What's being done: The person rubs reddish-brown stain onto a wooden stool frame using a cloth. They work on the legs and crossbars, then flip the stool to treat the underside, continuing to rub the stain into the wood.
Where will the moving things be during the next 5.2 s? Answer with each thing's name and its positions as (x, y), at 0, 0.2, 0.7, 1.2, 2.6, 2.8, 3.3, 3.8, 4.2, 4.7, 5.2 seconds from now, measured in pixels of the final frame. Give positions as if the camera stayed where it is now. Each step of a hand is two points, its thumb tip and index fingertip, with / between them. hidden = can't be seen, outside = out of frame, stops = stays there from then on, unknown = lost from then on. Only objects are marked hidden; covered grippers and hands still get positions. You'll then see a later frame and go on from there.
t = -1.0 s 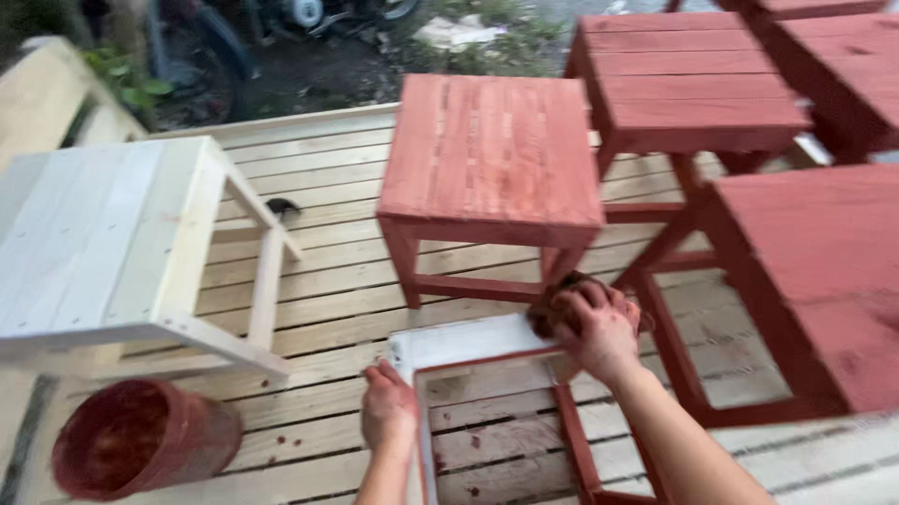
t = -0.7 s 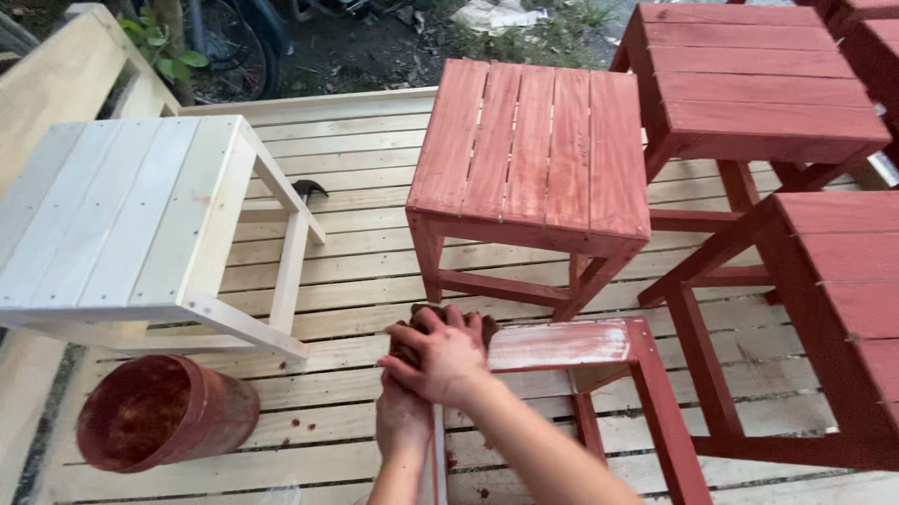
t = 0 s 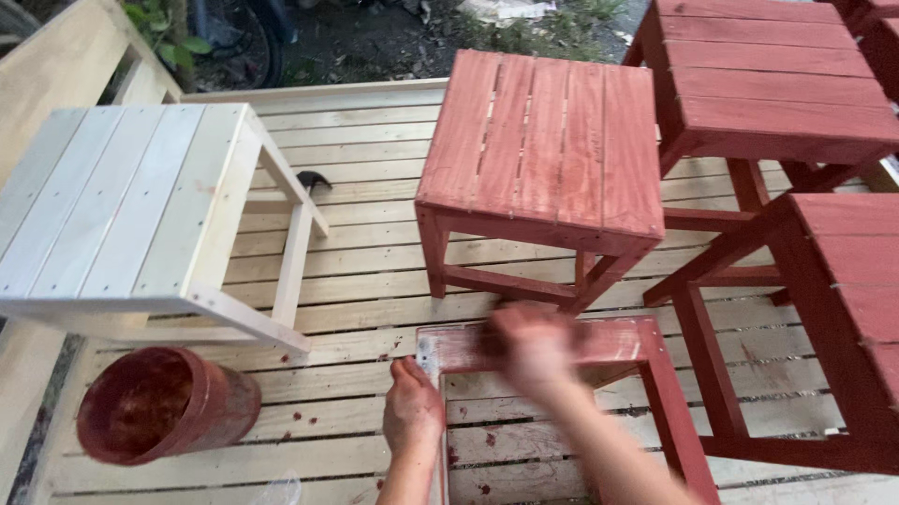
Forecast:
stain-soaked brown cloth: (517, 334) (463, 336) (563, 336) (644, 321) (581, 336) (650, 330) (625, 331) (654, 341) (574, 314) (545, 310) (559, 388)
left hand: (410, 357)/(411, 369) (405, 360)/(406, 372) (415, 357)/(415, 369) (413, 357)/(414, 370) (407, 360)/(407, 371) (412, 361)/(410, 373) (416, 362)/(413, 374) (416, 358)/(415, 369) (410, 354)/(409, 368) (427, 346)/(409, 332) (511, 380)/(552, 365)
right hand: (488, 357)/(493, 312) (444, 383)/(440, 304) (540, 366)/(551, 325) (621, 334)/(624, 293) (545, 347)/(555, 326) (598, 331)/(618, 315) (594, 343)/(586, 318) (628, 308)/(644, 301) (564, 283)/(580, 270) (592, 282)/(563, 255) (614, 384)/(614, 309)

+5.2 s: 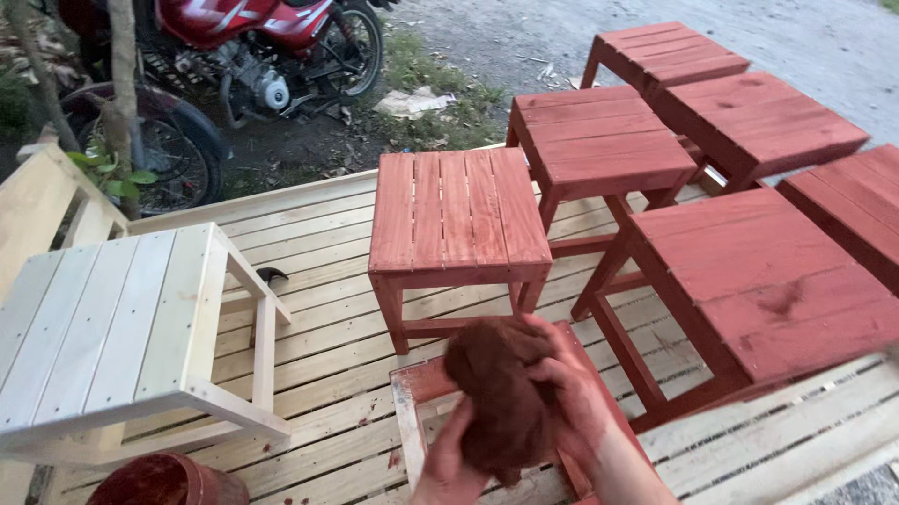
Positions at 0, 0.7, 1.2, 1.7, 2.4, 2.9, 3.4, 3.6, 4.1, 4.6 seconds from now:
stain-soaked brown cloth: (500, 393) (646, 344) (553, 346) (585, 353) (612, 369) (608, 360) (594, 339) (619, 369) (623, 371) (609, 354)
left hand: (464, 396)/(495, 379) (439, 390)/(416, 385) (414, 412)/(382, 394) (409, 413)/(374, 399) (414, 410)/(380, 386) stops
right hand: (534, 375)/(524, 321) (641, 343)/(657, 318) (546, 355)/(542, 326) (556, 358)/(550, 343) (570, 373)/(564, 356) (561, 356)/(565, 348) (560, 339)/(562, 333) (571, 357)/(573, 345) (581, 366)/(587, 356) (570, 363)/(570, 348)

